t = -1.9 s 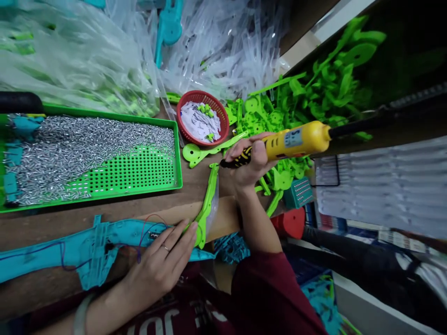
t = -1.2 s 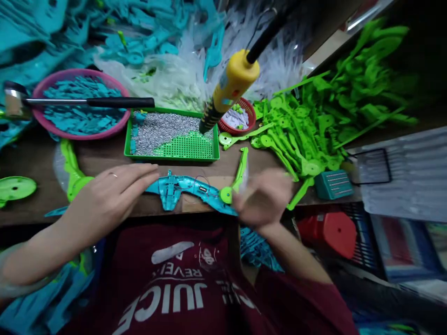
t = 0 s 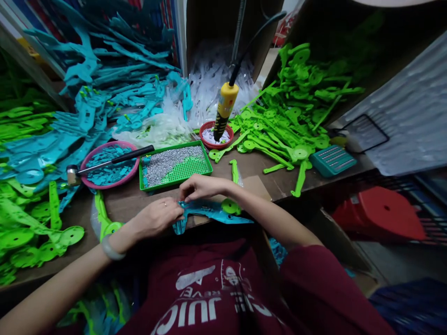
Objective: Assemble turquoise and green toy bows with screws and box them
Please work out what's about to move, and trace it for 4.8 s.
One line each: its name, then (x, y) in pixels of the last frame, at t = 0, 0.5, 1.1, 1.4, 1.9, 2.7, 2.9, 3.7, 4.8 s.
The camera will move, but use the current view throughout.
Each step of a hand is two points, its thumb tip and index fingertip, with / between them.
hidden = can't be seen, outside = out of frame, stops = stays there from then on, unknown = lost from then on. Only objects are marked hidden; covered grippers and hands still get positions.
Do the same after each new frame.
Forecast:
left hand: (179, 216)/(185, 217) (187, 216)/(193, 217) (180, 190)/(180, 196) (186, 200)/(187, 198) (185, 214)/(188, 211) (183, 210)/(190, 204) (186, 210)/(191, 208) (188, 212)/(191, 214) (188, 211)/(195, 202)
right hand: (186, 202)/(183, 203) (189, 201)/(183, 202) (204, 209)/(203, 209) (191, 198)/(192, 196) (189, 193)/(181, 198) (187, 189)/(183, 190) (204, 198)/(207, 199) (206, 201)/(207, 204) (189, 187)/(191, 191)

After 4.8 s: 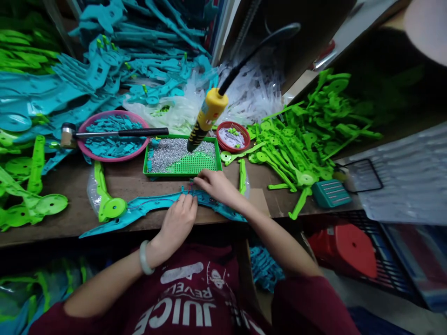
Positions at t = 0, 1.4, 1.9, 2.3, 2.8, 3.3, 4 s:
left hand: (188, 207)/(197, 199) (194, 213)/(194, 204) (196, 213)/(198, 203) stops
right hand: (196, 183)/(196, 187) (198, 191)/(195, 198) (207, 193)/(198, 193) (201, 196)/(197, 196) (194, 194)/(195, 199) (195, 195)/(197, 202) (199, 195)/(197, 198)

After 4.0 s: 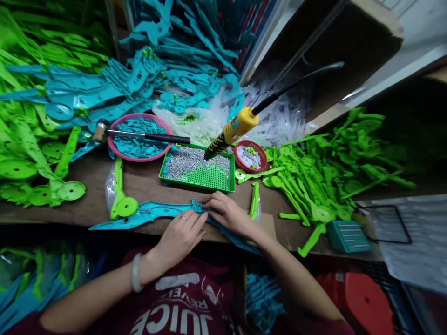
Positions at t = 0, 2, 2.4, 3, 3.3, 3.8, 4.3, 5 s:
turquoise bow body with green limbs: (193, 210) (191, 225) (191, 225) (191, 225) (191, 225) (199, 213) (198, 215) (197, 221)
turquoise bow cover shell: hidden hidden (138, 209) (178, 203) (187, 203) (188, 200) (189, 199) (184, 215)

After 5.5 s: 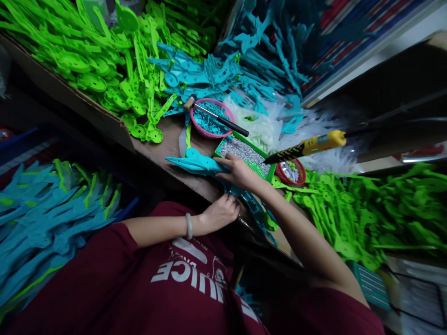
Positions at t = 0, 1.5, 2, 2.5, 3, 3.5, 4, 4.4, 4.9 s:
turquoise bow body with green limbs: (234, 192) (238, 193) (228, 190) (228, 195) (235, 193) (234, 192) (225, 195) (203, 183) (199, 182)
turquoise bow cover shell: (234, 180) (239, 189) (228, 188) (228, 194) (235, 193) (234, 193) (226, 196) (205, 184) (202, 185)
left hand: (234, 209)/(234, 206) (191, 169)/(190, 152) (187, 163)/(183, 168) (182, 186)/(181, 188) (183, 186)/(183, 182) (179, 183)/(172, 187) (180, 188)/(181, 192) (180, 193)/(180, 190) (180, 202)/(180, 195)
right hand: (216, 175)/(210, 161) (232, 186)/(233, 174) (220, 212)/(223, 188) (218, 220)/(217, 195) (236, 187)/(232, 184) (237, 185)/(237, 188) (233, 189)/(234, 193) (186, 205)/(180, 170) (191, 199)/(186, 174)

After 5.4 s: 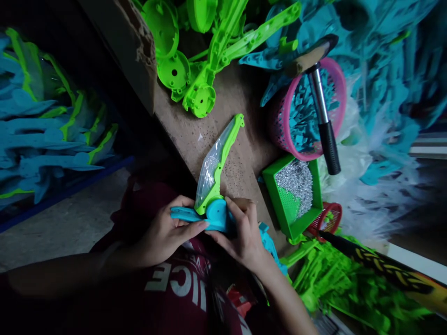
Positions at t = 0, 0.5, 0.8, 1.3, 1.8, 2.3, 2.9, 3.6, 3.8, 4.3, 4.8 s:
yellow electric screwdriver: (416, 286) (416, 286) (416, 286) (416, 286) (416, 286) (416, 286) outside outside outside outside outside
turquoise bow body with green limbs: (241, 231) (242, 232) (243, 231) (245, 230) (252, 235) (271, 244) (266, 235) (269, 236) (269, 236) (271, 231) (266, 230)
turquoise bow cover shell: (240, 228) (240, 229) (242, 228) (243, 228) (251, 231) (272, 241) (267, 232) (270, 234) (270, 234) (271, 230) (267, 228)
left hand: (206, 222)/(198, 214) (201, 232)/(199, 217) (202, 230)/(203, 218) (212, 224)/(205, 210) (220, 229)/(210, 220) (231, 217)/(215, 199) (258, 249)/(276, 249) (306, 241)/(311, 227) (300, 214)/(302, 198) (259, 251)/(269, 250) (252, 249)/(263, 249)
right hand: (209, 230)/(225, 197) (213, 234)/(229, 203) (214, 232)/(228, 205) (212, 231)/(226, 198) (230, 231)/(229, 207) (269, 231)/(266, 220) (441, 247)/(441, 224) outside (445, 260)/(444, 248) (392, 220)/(383, 211) (387, 215)/(380, 208)

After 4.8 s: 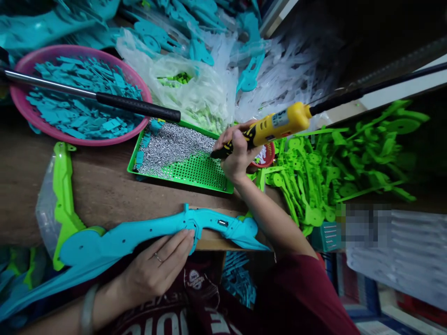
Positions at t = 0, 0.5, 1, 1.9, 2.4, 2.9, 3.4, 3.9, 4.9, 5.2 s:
yellow electric screwdriver: (264, 130) (239, 242) (240, 285) (255, 136) (269, 196) (301, 327) (343, 167) (284, 127) outside (429, 169)
turquoise bow cover shell: (189, 221) (187, 226) (180, 225) (188, 222) (191, 226) (191, 225) (190, 228) (190, 228) (190, 232) (189, 236)
small turquoise battery cap: hidden hidden hidden hidden hidden hidden hidden (184, 201) (229, 217) (232, 222)
left hand: (178, 259)/(196, 245) (178, 260)/(193, 249) (173, 263)/(189, 255) (184, 255)/(194, 241) (185, 251)/(194, 242) (180, 262)/(193, 246) (161, 131)/(156, 146) (197, 196)/(192, 206) (237, 219)/(228, 214) (238, 222)/(229, 219)
right hand: (234, 131)/(240, 125) (218, 248)/(227, 217) (177, 239)/(185, 215) (227, 135)/(234, 132) unknown

